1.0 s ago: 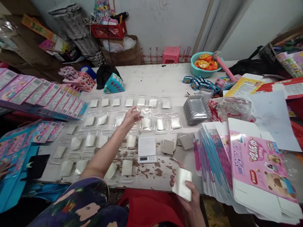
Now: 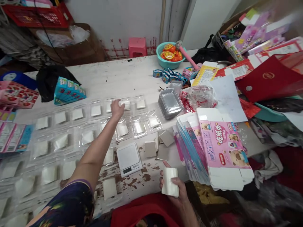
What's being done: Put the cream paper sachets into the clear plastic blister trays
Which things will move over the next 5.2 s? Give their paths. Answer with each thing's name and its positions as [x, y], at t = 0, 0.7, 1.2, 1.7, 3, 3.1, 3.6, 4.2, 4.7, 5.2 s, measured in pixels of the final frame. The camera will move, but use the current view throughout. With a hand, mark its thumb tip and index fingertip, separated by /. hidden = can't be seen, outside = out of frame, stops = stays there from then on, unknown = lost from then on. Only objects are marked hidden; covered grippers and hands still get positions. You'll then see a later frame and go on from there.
stack of cream paper sachets: [170, 182] [176, 190] [175, 188] [168, 187] [176, 190] [176, 190] [176, 190] [164, 187] [165, 187] [175, 178]
clear plastic blister tray: hidden [171, 101] [112, 87] [107, 128] stops
clear plastic blister tray: hidden hidden hidden hidden [170, 100] [169, 100] [137, 95] [87, 135] [85, 137] [89, 138]
left hand: [128, 105]/[126, 102] [178, 111]/[176, 111] [111, 105]/[113, 105] [106, 123]/[105, 122] [177, 109]/[176, 111] [176, 109]/[177, 110] [137, 102]/[140, 102] [79, 131]/[81, 131] [88, 131]/[86, 131] [171, 177]/[173, 173]
right hand: [173, 179]/[166, 164] [180, 186]/[173, 171] [178, 183]/[173, 167] [169, 183]/[165, 166] [179, 187]/[174, 174] [179, 187]/[174, 174] [178, 186]/[174, 171] [165, 183]/[162, 168] [166, 182]/[161, 170] [173, 174]/[174, 158]

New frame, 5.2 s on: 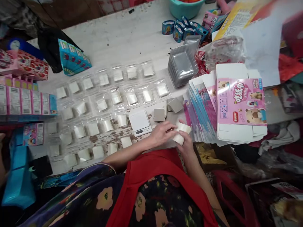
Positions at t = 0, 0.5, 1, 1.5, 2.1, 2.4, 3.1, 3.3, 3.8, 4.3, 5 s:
stack of cream paper sachets: [182, 133] [171, 144] [169, 145] [170, 145] [166, 146] [164, 147] [163, 148] stops
thin bundle of cream paper sachets: hidden hidden [161, 148] [162, 146] [140, 126] [139, 119] [143, 126] [141, 122] [140, 120] stops
left hand: [178, 131]/[180, 129] [168, 148]/[168, 141] [163, 146]/[162, 148] [163, 144]/[161, 144] [140, 124]/[140, 124] [135, 117]/[137, 117] [139, 122]/[141, 121] [138, 120]/[140, 118] [130, 120]/[130, 118] [135, 124]/[136, 122] [139, 124]/[140, 124]
right hand: [180, 130]/[181, 120] [165, 141]/[168, 133] [162, 145]/[167, 132] [165, 145]/[167, 133] [160, 145]/[164, 135] [159, 146]/[163, 136] [158, 148]/[161, 138] [159, 149]/[161, 139] [160, 149]/[162, 140] [162, 150]/[163, 142] [162, 147]/[162, 140]

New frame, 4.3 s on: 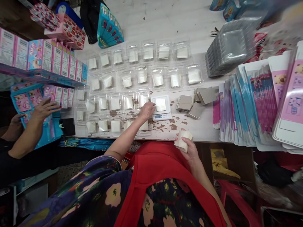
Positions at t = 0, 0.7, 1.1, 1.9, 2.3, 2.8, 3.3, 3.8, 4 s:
stack of cream paper sachets: [184, 140] [182, 139] [181, 136] [173, 126] [178, 134] [178, 140] [182, 136] [184, 135] [184, 134]
left hand: [155, 107]/[156, 105] [159, 108]/[159, 109] [159, 108]/[160, 109] [167, 133]/[168, 132] [174, 146]/[174, 140] [177, 150]/[184, 134] [160, 104]/[160, 98] [159, 105]/[160, 100] [159, 105]/[162, 101]
right hand: [182, 138]/[183, 131] [182, 135]/[182, 129] [180, 133]/[180, 127] [175, 125]/[172, 118] [180, 135]/[176, 125] [179, 140]/[175, 129] [186, 136]/[178, 123] [188, 134]/[181, 123] [188, 133]/[182, 122]

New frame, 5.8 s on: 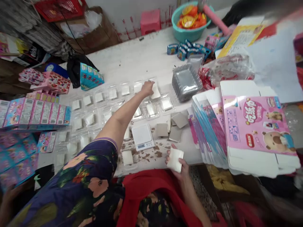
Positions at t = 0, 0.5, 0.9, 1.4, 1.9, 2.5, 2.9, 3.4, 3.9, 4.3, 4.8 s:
stack of cream paper sachets: [176, 160] [172, 158] [171, 158] [169, 161] [167, 159] [166, 157] [165, 158] [166, 157] [166, 158] [166, 159] [165, 162]
thin bundle of cream paper sachets: hidden hidden hidden hidden hidden hidden hidden [155, 158] [142, 142] [142, 134] [141, 135]
left hand: [153, 94]/[154, 85] [168, 178]/[175, 156] [166, 164]/[169, 158] [167, 159]/[166, 161] [164, 162]/[161, 159] [163, 159]/[161, 157] [162, 159]/[159, 157] [157, 154]/[158, 150] [143, 138]/[144, 136] [140, 130]/[141, 129] [134, 130]/[136, 128]
right hand: [179, 158]/[174, 144] [174, 155]/[170, 144] [173, 157]/[170, 145] [162, 163]/[167, 146] [157, 163]/[165, 147] [156, 162]/[165, 146] [155, 162]/[164, 146] [158, 159]/[165, 146] [159, 157]/[164, 146] [160, 158]/[165, 147] [159, 160]/[163, 150]

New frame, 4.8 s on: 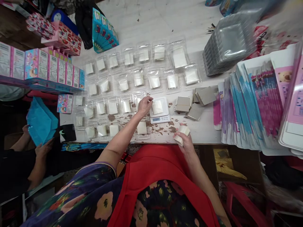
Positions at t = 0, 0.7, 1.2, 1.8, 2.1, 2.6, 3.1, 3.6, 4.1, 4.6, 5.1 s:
stack of cream paper sachets: [182, 134] [181, 134] [184, 132] [184, 129] [185, 128] [186, 119] [185, 122] [178, 119] [178, 124] [178, 127] [180, 128]
thin bundle of cream paper sachets: [157, 107] [157, 107] [158, 108] [156, 58] [158, 64] stops
thin bundle of cream paper sachets: hidden hidden hidden hidden hidden hidden hidden [170, 122] [159, 108] stops
left hand: [151, 101]/[153, 99] [154, 104]/[154, 100] [157, 106]/[157, 103] [152, 60]/[151, 55] [156, 63]/[159, 57] [181, 128]/[179, 125] [178, 127]/[177, 127] [174, 119]/[174, 116] [156, 105]/[157, 104] [148, 100]/[149, 99] [154, 105]/[155, 105]
right hand: [177, 132]/[181, 124] [176, 131]/[180, 124] [179, 129]/[183, 122] [181, 125]/[184, 120] [183, 123]/[185, 118] [178, 117]/[186, 112] [178, 121]/[185, 114] [173, 123]/[179, 113] [172, 125]/[176, 116] [173, 127]/[177, 118] [174, 127]/[179, 119]

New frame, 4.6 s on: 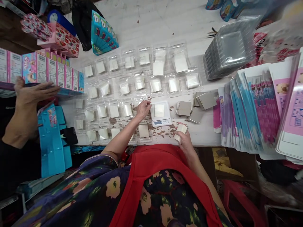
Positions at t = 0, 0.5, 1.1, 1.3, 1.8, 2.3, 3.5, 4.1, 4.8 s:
stack of cream paper sachets: [180, 132] [182, 133] [181, 132] [180, 131] [180, 131] [179, 130] [184, 131] [179, 128] [186, 134]
thin bundle of cream paper sachets: [160, 110] [160, 111] [160, 111] [160, 111] [143, 86] [141, 69] stops
thin bundle of cream paper sachets: hidden hidden hidden hidden hidden hidden [175, 127] [162, 113] [162, 113]
left hand: [150, 105]/[151, 103] [155, 110]/[157, 109] [158, 110]/[160, 105] [158, 110]/[159, 107] [142, 88]/[140, 87] [139, 71]/[142, 63] [172, 129]/[171, 129] [159, 111]/[160, 110] [227, 65]/[226, 68]
right hand: [175, 132]/[179, 123] [176, 132]/[180, 123] [175, 131]/[179, 123] [175, 130]/[180, 123] [175, 129]/[179, 122] [174, 126]/[178, 120] [177, 129]/[181, 121] [172, 130]/[176, 121] [182, 133]/[185, 125]

